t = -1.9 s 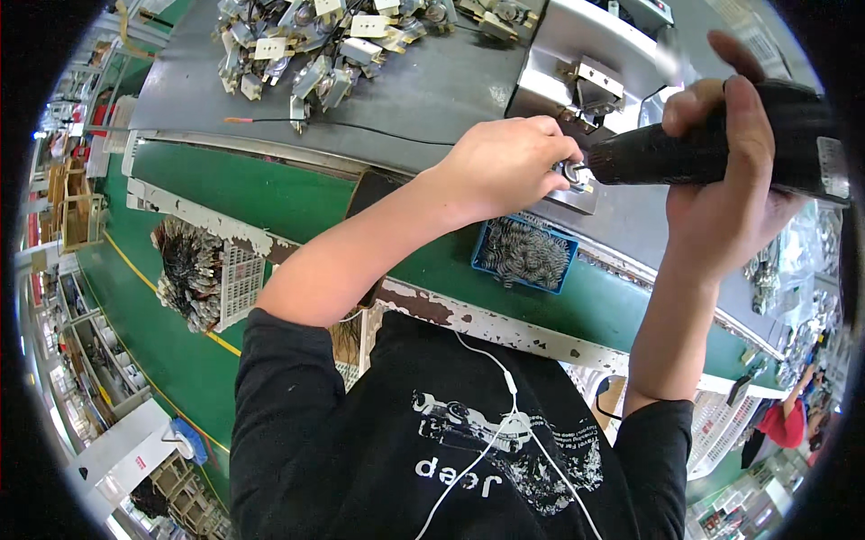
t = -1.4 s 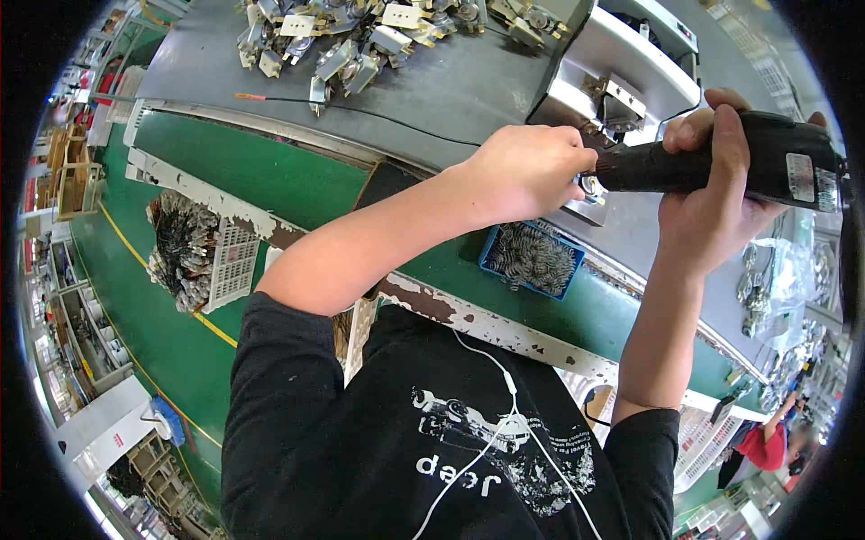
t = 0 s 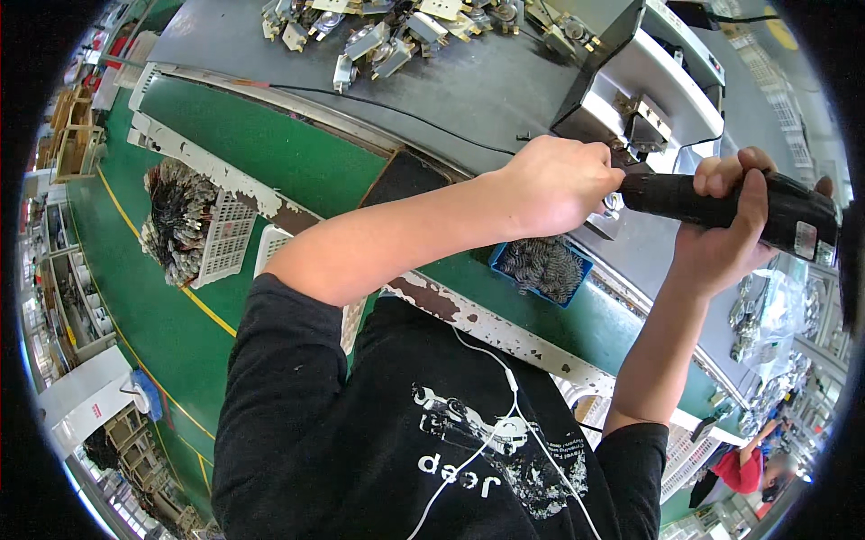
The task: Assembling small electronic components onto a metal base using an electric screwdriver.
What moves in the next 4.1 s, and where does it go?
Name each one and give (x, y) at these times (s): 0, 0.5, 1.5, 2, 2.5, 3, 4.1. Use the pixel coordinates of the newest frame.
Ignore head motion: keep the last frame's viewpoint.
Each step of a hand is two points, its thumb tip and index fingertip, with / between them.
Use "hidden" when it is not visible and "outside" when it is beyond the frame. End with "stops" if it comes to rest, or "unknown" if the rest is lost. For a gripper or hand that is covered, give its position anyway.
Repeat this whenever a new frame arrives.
black electric screwdriver: (733, 207) (733, 167) (757, 205) (769, 163) (758, 140) (753, 212) (737, 214)
right hand: (744, 178)/(784, 150) (703, 126)/(755, 89) (797, 167)/(787, 115) (782, 116)/(809, 108) (758, 82)/(799, 102) (755, 168)/(803, 153) (722, 164)/(800, 166)

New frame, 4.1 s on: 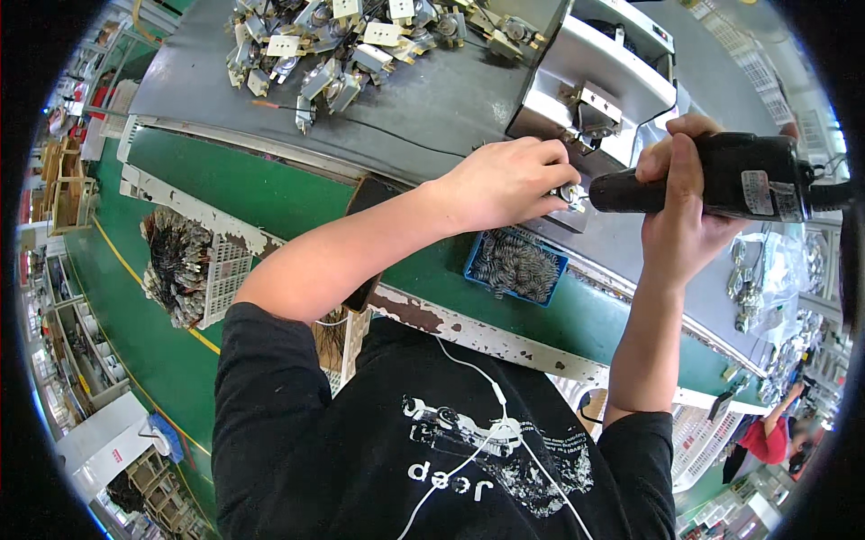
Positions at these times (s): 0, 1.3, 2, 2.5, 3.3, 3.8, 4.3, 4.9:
black electric screwdriver: (705, 182) hidden (736, 177) (723, 111) (723, 111) (723, 111) (723, 111) (715, 110)
metal thermostat with black wire: hidden hidden (528, 36) (625, 231) (639, 230) (563, 186) (556, 187) (571, 197)
left hand: (559, 208)/(570, 181) (258, 304)/(251, 296) (529, 46)/(528, 19) (570, 255)/(623, 179) (428, 160)/(449, 142) (504, 174)/(504, 162) (501, 171)/(504, 162) (552, 207)/(575, 192)

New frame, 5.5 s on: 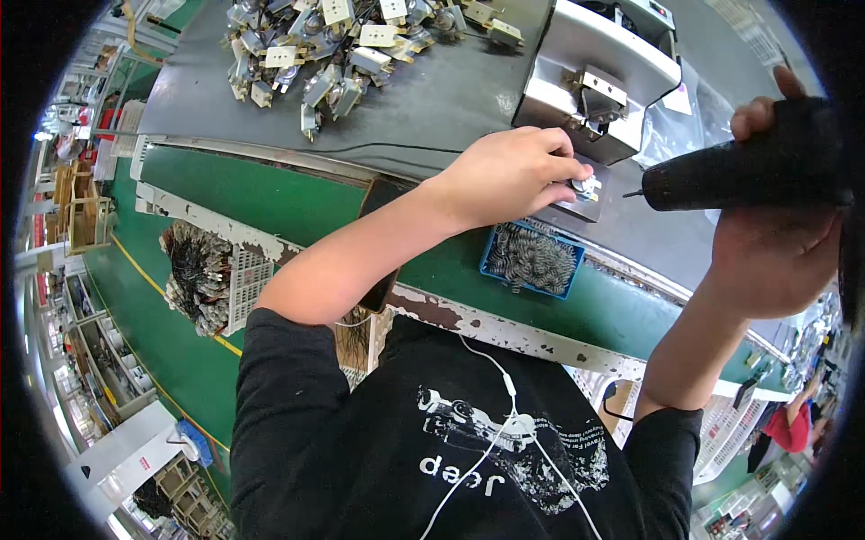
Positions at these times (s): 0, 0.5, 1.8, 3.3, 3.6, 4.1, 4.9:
black electric screwdriver: (750, 165) (717, 158) (712, 150) (701, 138) (695, 128) (684, 118) (687, 130)
left hand: (569, 197)/(584, 176) (566, 194)/(583, 177) (564, 196)/(582, 182) (567, 198)/(571, 174) stops

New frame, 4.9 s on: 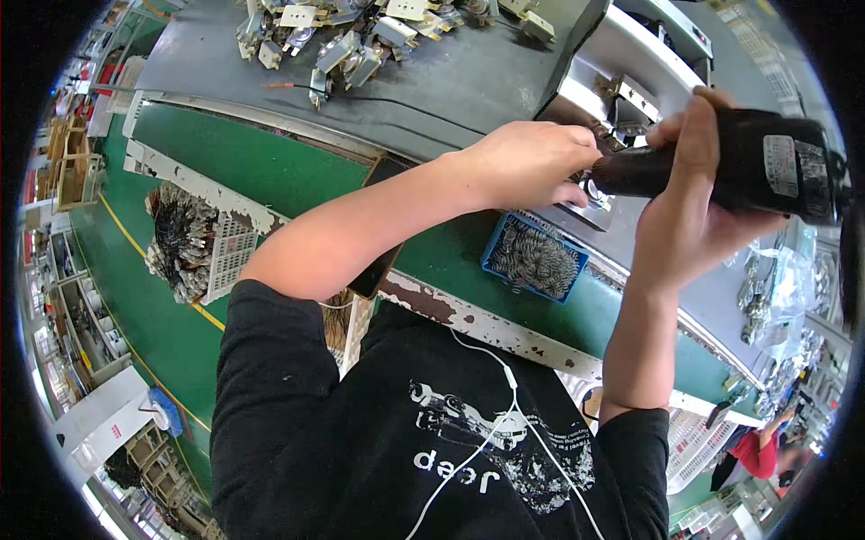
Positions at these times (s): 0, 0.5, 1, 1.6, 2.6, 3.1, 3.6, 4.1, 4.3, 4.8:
black electric screwdriver: (719, 162) (720, 179) (735, 181) (714, 78) stops
metal thermostat with black wire: (592, 189) (595, 194) (601, 192) (565, 198) (560, 184) stops
left hand: (582, 202)/(582, 174) (581, 202)/(583, 173) (584, 197)/(595, 173) (544, 211)/(566, 185) (543, 201)/(559, 172) (540, 194)/(564, 165) (542, 190)/(565, 161) (549, 195)/(567, 165) stops
right hand: (698, 109)/(745, 95) (665, 141)/(737, 67) (739, 146)/(785, 101) (632, 221)/(617, 200) (719, 236)/(724, 236) (732, 252)/(733, 243) (671, 221)/(669, 182) (678, 168)/(679, 148) (680, 172)/(680, 156) (673, 167)/(678, 147)

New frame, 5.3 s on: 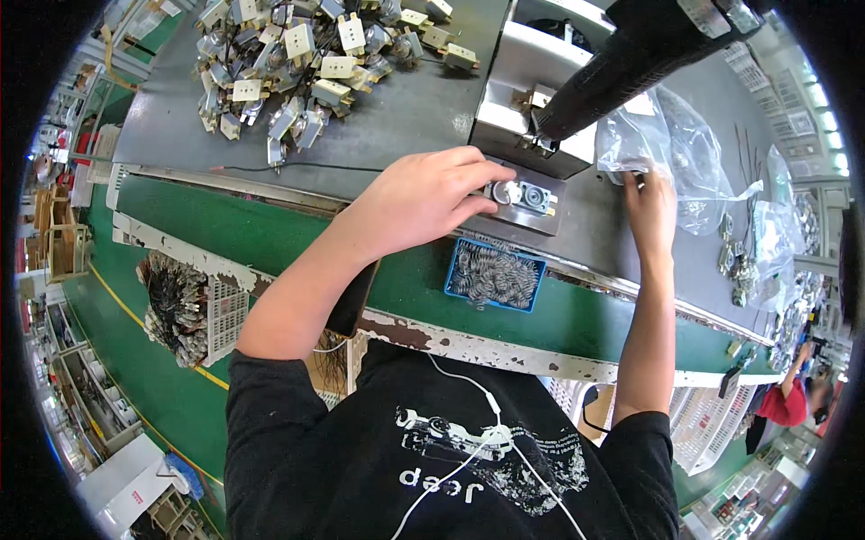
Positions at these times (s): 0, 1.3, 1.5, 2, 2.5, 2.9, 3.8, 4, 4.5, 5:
black electric screwdriver: (635, 57) (635, 57) (635, 57) (635, 57) (694, 116) (703, 133) (671, 151) stops
metal thermostat with black wire: (506, 192) (515, 199) (517, 197) (511, 187) (543, 194) (536, 198) (541, 197) stops
left hand: (490, 208)/(507, 176) (493, 215)/(513, 181) (494, 215)/(516, 181) (492, 208)/(513, 172) (528, 207)/(544, 181) (521, 207)/(531, 185) (532, 209)/(534, 186) (533, 210)/(525, 188) (530, 210)/(530, 186) (533, 211)/(524, 191)
right hand: (628, 174)/(635, 166) (547, 215)/(544, 201) (539, 230)/(537, 213) (618, 163)/(640, 134) (691, 66)/(723, 30) (717, 111)/(702, 31) (647, 108)/(714, 72) (641, 109)/(723, 73) (642, 111)/(732, 77) (626, 114)/(734, 77)

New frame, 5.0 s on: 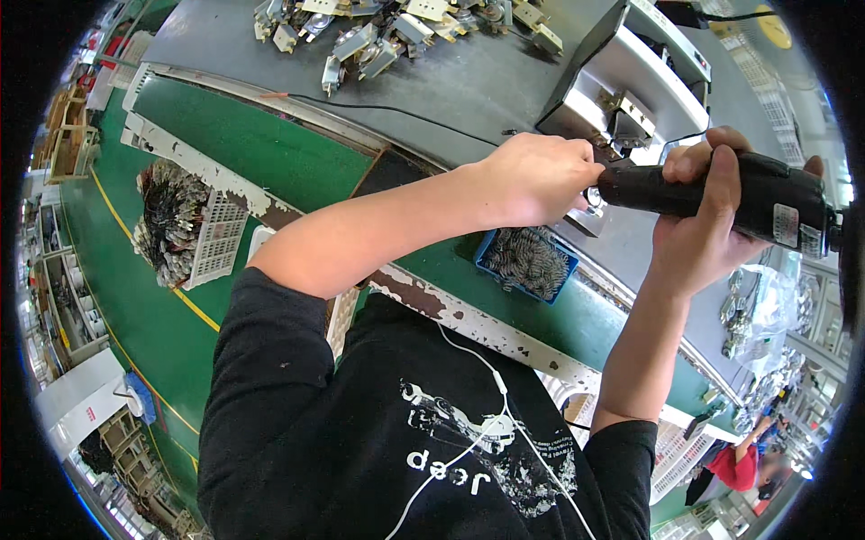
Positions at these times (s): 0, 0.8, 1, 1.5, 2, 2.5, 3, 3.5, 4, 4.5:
black electric screwdriver: (716, 193) (714, 182) (715, 184) (713, 161) (715, 171) (714, 165) (720, 162) (765, 154) (756, 126) (737, 81)
right hand: (717, 149)/(800, 155) (715, 150)/(793, 130) (721, 160)/(790, 117) (706, 119)/(756, 98) (708, 113)/(784, 102) (687, 119)/(769, 103) (713, 121)/(728, 92) (770, 109)/(802, 107) (738, 71)/(771, 83) (739, 47)/(739, 11)

